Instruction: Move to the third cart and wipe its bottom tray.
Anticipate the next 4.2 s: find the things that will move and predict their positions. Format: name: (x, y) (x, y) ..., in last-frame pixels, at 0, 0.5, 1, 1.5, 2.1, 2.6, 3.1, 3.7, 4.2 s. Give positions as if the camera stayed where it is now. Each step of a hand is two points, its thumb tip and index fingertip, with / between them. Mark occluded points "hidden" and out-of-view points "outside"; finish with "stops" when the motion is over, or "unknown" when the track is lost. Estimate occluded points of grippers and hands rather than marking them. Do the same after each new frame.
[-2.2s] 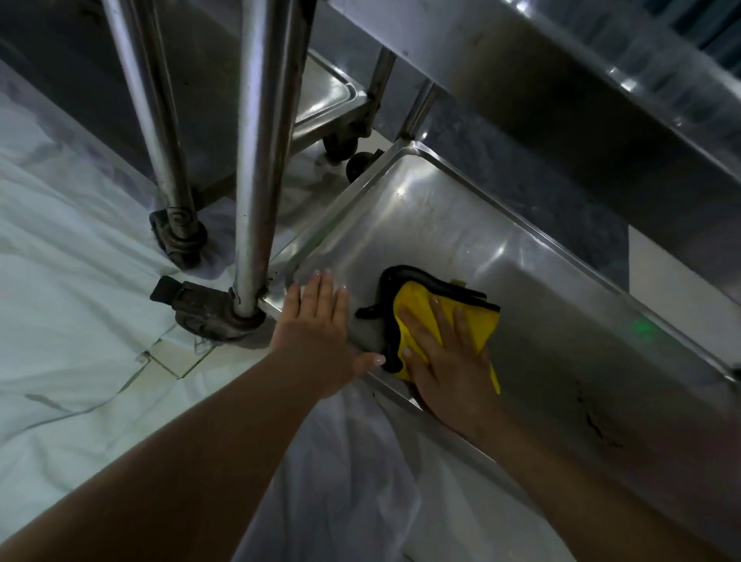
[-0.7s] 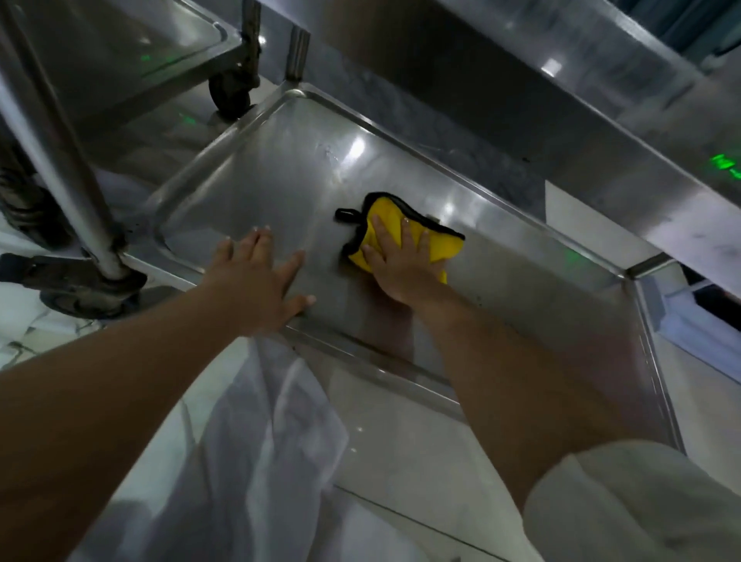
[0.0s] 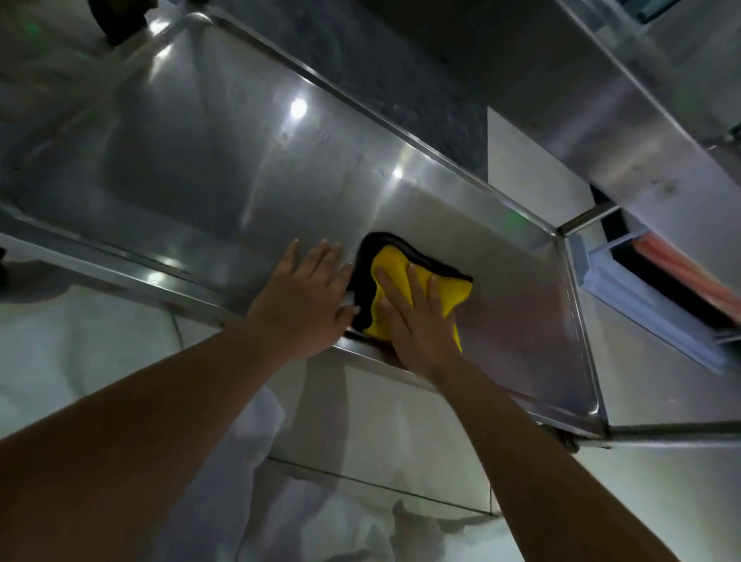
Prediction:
yellow cloth with black trim: (409, 291) (486, 297) (409, 296) (534, 335) (471, 334) (449, 318) (345, 272) (237, 145) (413, 207)
left hand: (357, 302)/(349, 256) (361, 306)/(351, 246) (358, 305)/(347, 248) (380, 318)/(361, 259) (376, 316)/(369, 266) (242, 259)/(239, 209) (232, 250)/(201, 189) (236, 247)/(200, 184) (250, 254)/(215, 189)
right hand: (384, 303)/(384, 268) (458, 305)/(463, 280) (383, 317)/(381, 277) (509, 344)/(517, 314) (437, 334)/(453, 302) (414, 327)/(430, 291) (319, 300)/(322, 254) (193, 159)/(191, 119) (382, 199)/(397, 185)

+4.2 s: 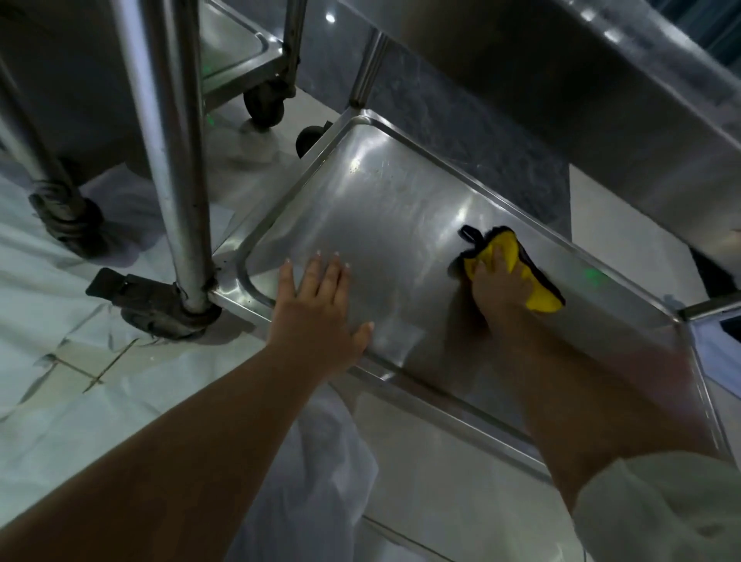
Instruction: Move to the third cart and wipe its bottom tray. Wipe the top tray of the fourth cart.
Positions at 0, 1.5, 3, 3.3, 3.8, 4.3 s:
yellow cloth with black trim: (509, 272) (718, 512) hidden hidden hidden hidden
left hand: (372, 317)/(346, 256) (483, 379)/(447, 322) unknown
right hand: (479, 264)/(493, 250) (673, 487)/(691, 468) unknown

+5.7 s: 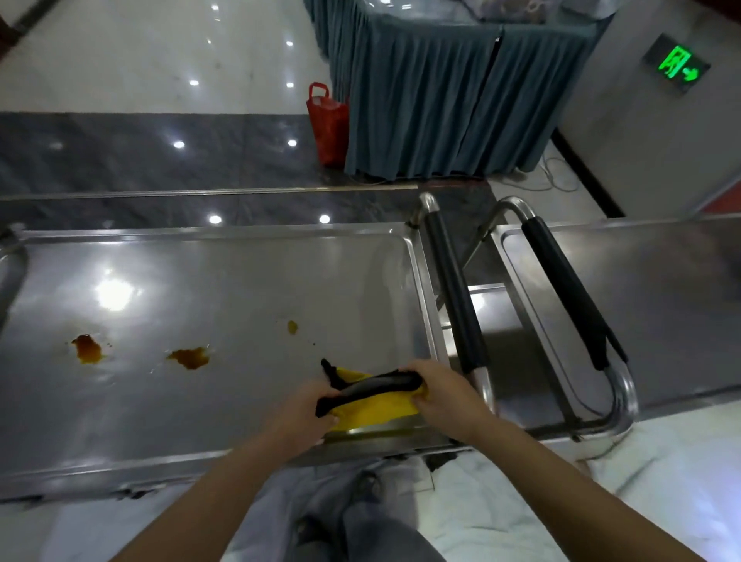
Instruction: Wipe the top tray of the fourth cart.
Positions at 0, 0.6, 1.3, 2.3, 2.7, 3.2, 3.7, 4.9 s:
yellow cloth with black trim: (370, 399) (388, 349) (359, 353) (357, 338) (371, 332) (377, 281) (364, 241) (287, 365)
left hand: (331, 418)/(339, 402) (385, 328)/(388, 313) (318, 358)/(329, 335) (308, 399)/(282, 361) (341, 400)/(265, 363) (348, 403)/(265, 362) (349, 403)/(266, 360) (175, 414)/(100, 387)
right hand: (413, 395)/(396, 370) (398, 351)/(392, 310) (396, 375)/(383, 363) (345, 357)/(346, 324) (359, 353)/(368, 319) (362, 295)/(374, 270) (351, 252)/(357, 231) (273, 388)/(281, 356)

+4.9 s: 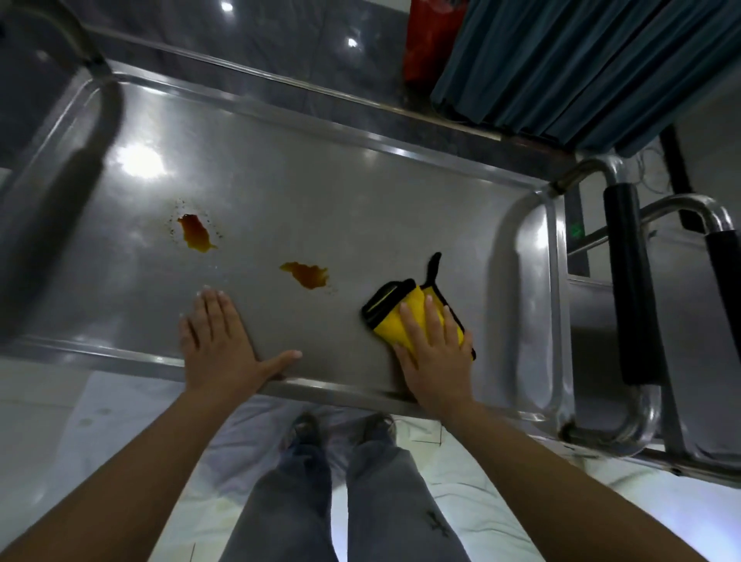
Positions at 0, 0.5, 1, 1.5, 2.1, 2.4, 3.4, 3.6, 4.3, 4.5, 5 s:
yellow cloth with black trim: (415, 320) (394, 221) (368, 167) (306, 291) (253, 312) (264, 264) (266, 150) (245, 208) (173, 229) (177, 164) (162, 125)
left hand: (298, 344)/(213, 289) (298, 343)/(213, 290) (297, 342)/(216, 293) (267, 352)/(212, 293) (139, 329)/(94, 256) (141, 330)/(90, 264) (146, 328)/(100, 269) (140, 323)/(91, 259) (69, 297)/(65, 251) stops
right hand: (396, 341)/(405, 308) (380, 239)/(389, 206) (354, 184)/(360, 153) (290, 311)/(302, 274) (226, 335)/(251, 300) (246, 288)/(262, 254) (250, 167)/(261, 137) (227, 232)/(241, 197) (158, 256)/(169, 226) (168, 190)/(172, 154) (143, 142)/(155, 107)

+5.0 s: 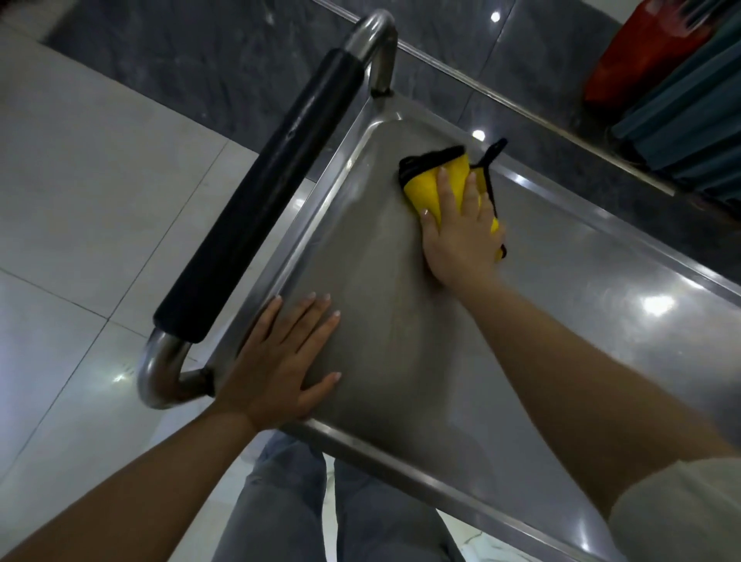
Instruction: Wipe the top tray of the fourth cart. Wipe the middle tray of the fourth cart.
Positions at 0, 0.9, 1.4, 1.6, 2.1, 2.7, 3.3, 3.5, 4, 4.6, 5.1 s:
yellow cloth with black trim: (449, 195) (392, 156) (441, 393) (454, 397) (399, 338) (411, 329) (651, 510) (649, 513) (642, 512) outside (537, 509)
left hand: (337, 372)/(331, 311) (334, 360)/(319, 297) (314, 359)/(315, 306) (311, 405)/(291, 316) (312, 404)/(296, 317) (313, 389)/(300, 318) (463, 443)/(461, 387) (483, 453)/(479, 388) (483, 462)/(482, 408) outside/(444, 548) (434, 485)/(440, 447)
right hand: (424, 210)/(445, 171) (373, 179)/(380, 139) (411, 417)/(436, 374) (421, 389)/(466, 366) (373, 360)/(397, 321) (375, 340)/(404, 303) (619, 515)/(660, 497) (607, 507)/(654, 493) (614, 530)/(631, 490) outside (534, 518)/(554, 503)

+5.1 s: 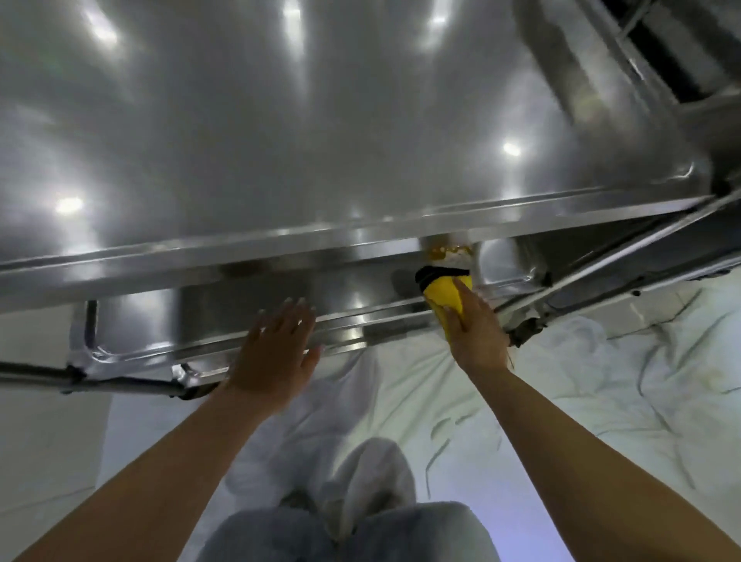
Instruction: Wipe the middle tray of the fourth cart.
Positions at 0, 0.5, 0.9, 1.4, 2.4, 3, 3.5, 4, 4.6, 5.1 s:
yellow cloth with black trim: (447, 297) (404, 295) (494, 266) (424, 272) (475, 240) (439, 249) (414, 243) (461, 231) (431, 175) (398, 197)
left hand: (318, 349)/(310, 314) (370, 286)/(357, 254) (377, 288)/(357, 252) (374, 295)/(350, 255) (369, 299)/(343, 257) (368, 301)/(341, 259) (369, 301)/(339, 260) (370, 299)/(334, 259) (371, 301)/(339, 262) (369, 295)/(336, 270)
right hand: (447, 304)/(458, 279) (401, 310)/(407, 283) (489, 268)/(494, 253) (410, 282)/(410, 254) (473, 235)/(477, 218) (433, 257)/(437, 229) (407, 249)/(406, 226) (453, 228)/(459, 210) (424, 177)/(428, 154) (395, 203)/(391, 179)

